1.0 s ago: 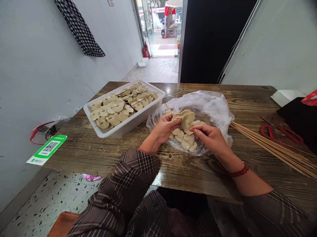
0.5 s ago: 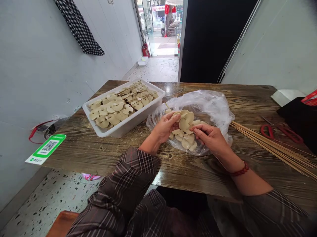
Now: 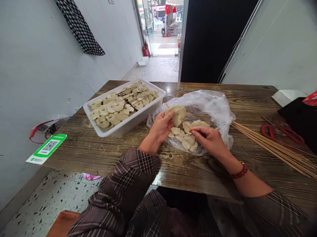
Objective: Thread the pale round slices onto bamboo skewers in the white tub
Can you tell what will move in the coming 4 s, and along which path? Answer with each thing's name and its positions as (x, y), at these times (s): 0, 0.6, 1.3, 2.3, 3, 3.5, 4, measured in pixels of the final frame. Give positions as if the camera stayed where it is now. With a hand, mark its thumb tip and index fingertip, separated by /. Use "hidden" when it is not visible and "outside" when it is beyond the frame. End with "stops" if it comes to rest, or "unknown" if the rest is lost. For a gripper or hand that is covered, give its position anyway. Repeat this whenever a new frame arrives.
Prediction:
bamboo skewer loaded with slices: (179, 120) (184, 123) (185, 122) (202, 111) (186, 122) stops
pale round slice: (175, 114) (184, 119) (186, 118) (201, 105) (183, 119) stops
left hand: (177, 110)/(177, 110) (189, 119)/(188, 118) (184, 115)/(187, 115) (186, 128)/(190, 127) (169, 109)/(167, 108) (171, 110)/(170, 109) (174, 111)/(172, 111)
right hand: (192, 132)/(188, 133) (191, 130)/(191, 135) (192, 128)/(193, 135) (206, 119)/(203, 123) (196, 132)/(195, 135) stops

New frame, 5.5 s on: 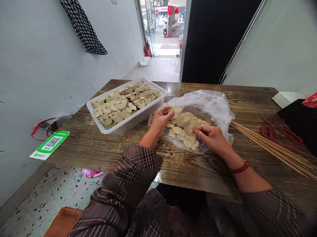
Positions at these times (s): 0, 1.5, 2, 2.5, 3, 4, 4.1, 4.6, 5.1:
bamboo skewer loaded with slices: (183, 120) (183, 120) (185, 119) (191, 111) (212, 98) (208, 100) (205, 100) (185, 120) (183, 122)
pale round slice: (183, 120) (181, 116) (184, 116) (191, 107) (212, 93) (209, 95) (205, 97) (184, 117) (182, 120)
pale round slice: (175, 112) (175, 109) (180, 112) (187, 103) (211, 86) (206, 88) (202, 90) (179, 113) (177, 117)
pale round slice: hidden hidden hidden hidden (202, 123) (193, 119) (184, 115) (168, 107) (167, 107)
left hand: (177, 112)/(175, 110) (176, 109)/(176, 108) (182, 110)/(181, 110) (183, 113)/(182, 111) (201, 131)/(201, 132) (192, 119)/(188, 119) (185, 114)/(180, 114) (169, 108)/(166, 107) (167, 108)/(165, 106)
right hand: (194, 131)/(193, 135) (194, 131)/(191, 133) (194, 130)/(190, 131) (203, 123)/(198, 123) (218, 114)/(211, 114) (215, 116)/(209, 116) (213, 117)/(207, 118) (199, 131)/(194, 133) (198, 134)/(194, 134)

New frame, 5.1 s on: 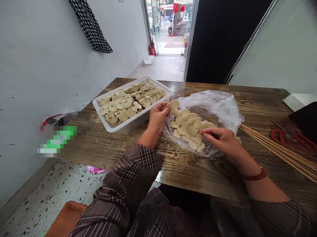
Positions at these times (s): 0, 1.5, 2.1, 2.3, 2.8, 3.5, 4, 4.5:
pale round slice: (172, 106) (174, 108) (176, 109) (176, 109) (177, 109) stops
left hand: (172, 108)/(171, 105) (174, 109)/(171, 107) (176, 109)/(173, 108) (175, 110)/(173, 108) (179, 111)/(176, 107) (177, 110)/(173, 111) (180, 111)/(176, 113) (180, 111)/(178, 111)

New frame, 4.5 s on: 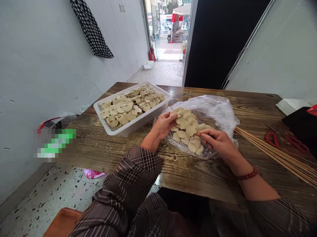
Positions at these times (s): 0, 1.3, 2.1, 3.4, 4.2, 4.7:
bamboo skewer loaded with slices: (186, 122) (185, 123) (183, 123) (185, 120) (181, 127) (177, 125)
pale round slice: (177, 114) (177, 112) (177, 113) (177, 111) (182, 119) (180, 115)
left hand: (179, 114)/(177, 115) (177, 110)/(181, 110) (180, 113)/(180, 112) (191, 121)/(189, 117) (175, 114)/(176, 117) (172, 113)/(173, 116)
right hand: (201, 135)/(197, 136) (199, 136)/(194, 137) (198, 136)/(193, 138) (195, 136)/(193, 139) (196, 140)/(195, 140) (198, 132)/(199, 132)

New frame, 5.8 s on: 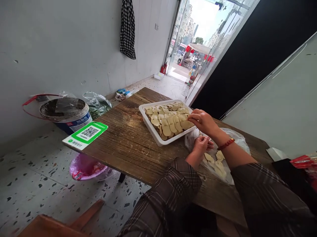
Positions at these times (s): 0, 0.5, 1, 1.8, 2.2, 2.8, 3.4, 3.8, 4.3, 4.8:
bamboo skewer: hidden hidden hidden hidden hidden (264, 176) (282, 168) (256, 169) (242, 165) (245, 161)
left hand: (210, 137)/(209, 140) (212, 135)/(208, 138) (213, 135)/(210, 137) (219, 141)/(212, 141) (218, 141)/(211, 141) (217, 140)/(211, 142) (221, 140)/(215, 143) (223, 144)/(217, 145) (218, 154)/(219, 154) (222, 146)/(221, 145)
right hand: (189, 118)/(186, 121) (203, 128)/(198, 126) (255, 153)/(249, 149) (256, 176)/(254, 173) (255, 175)/(253, 176) (261, 177)/(258, 177) (284, 172)/(277, 166) (253, 159)/(246, 157) (235, 145)/(232, 147) (241, 145)/(240, 146)

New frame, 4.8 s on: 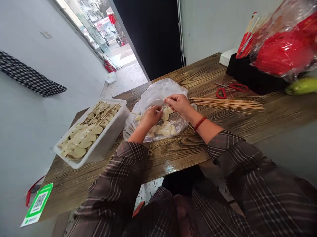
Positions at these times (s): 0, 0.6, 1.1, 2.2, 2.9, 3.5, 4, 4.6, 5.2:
bamboo skewer: (179, 111) (182, 109) (179, 114) (155, 124) (157, 124) (158, 125) (158, 125) (155, 126) (157, 125)
pale round slice: (159, 113) (156, 112) (153, 122) (134, 120) (136, 120) (137, 120) (139, 120) (141, 121) (143, 121)
left hand: (161, 112)/(163, 111) (154, 112)/(151, 112) (152, 122)/(151, 122) (134, 119)/(136, 118) (135, 120)/(135, 119) (140, 121)/(139, 122) (137, 121)/(137, 121) (138, 121)/(141, 121) (142, 122)/(142, 120)
right hand: (166, 100)/(164, 102) (165, 96)/(165, 99) (164, 102)/(164, 104) (155, 126)/(151, 127) (157, 125)/(153, 126) (157, 126)/(153, 127) (157, 126)/(154, 126) (156, 127)/(152, 128) (157, 125)/(156, 127)

